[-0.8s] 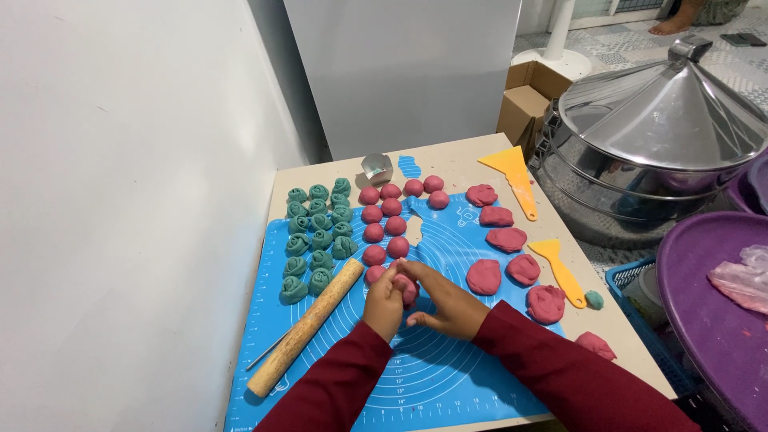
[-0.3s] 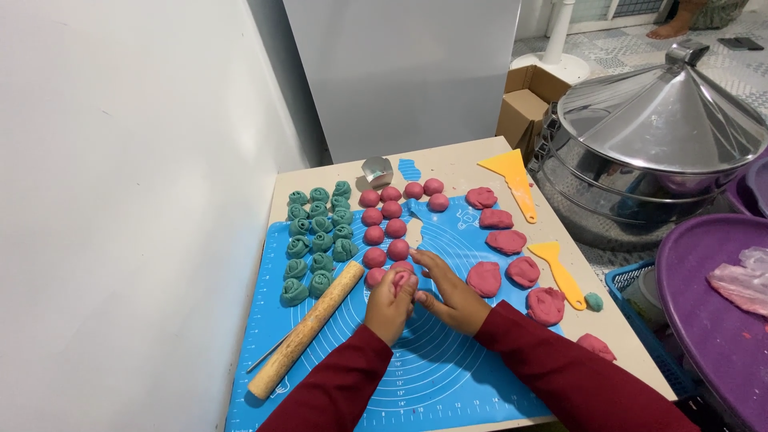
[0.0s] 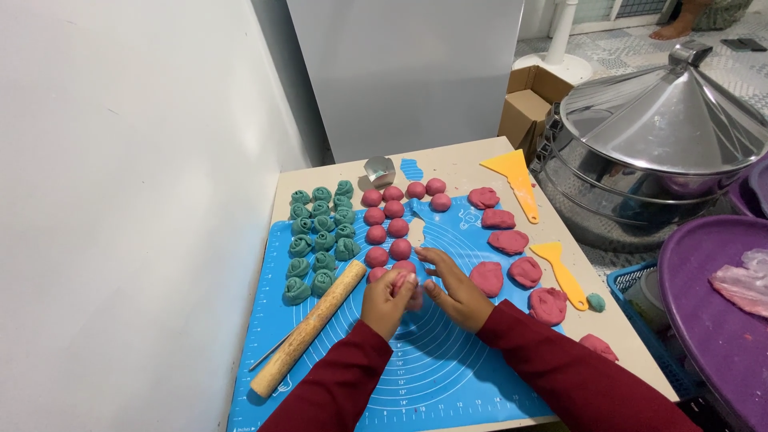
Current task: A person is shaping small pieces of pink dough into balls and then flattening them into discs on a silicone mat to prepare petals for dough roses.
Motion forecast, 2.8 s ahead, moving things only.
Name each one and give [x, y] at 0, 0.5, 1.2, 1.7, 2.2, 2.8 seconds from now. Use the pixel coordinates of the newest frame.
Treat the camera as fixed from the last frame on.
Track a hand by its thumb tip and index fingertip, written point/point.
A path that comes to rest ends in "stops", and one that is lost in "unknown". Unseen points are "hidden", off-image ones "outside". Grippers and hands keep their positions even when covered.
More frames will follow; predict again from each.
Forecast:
left hand: [414, 275]/[408, 295] [426, 285]/[419, 301] [408, 276]/[425, 257] [418, 288]/[423, 286] stops
right hand: [423, 281]/[414, 250] [426, 273]/[414, 255] [407, 315]/[404, 265] [428, 274]/[425, 270] [431, 260]/[433, 282] [431, 262]/[443, 285]

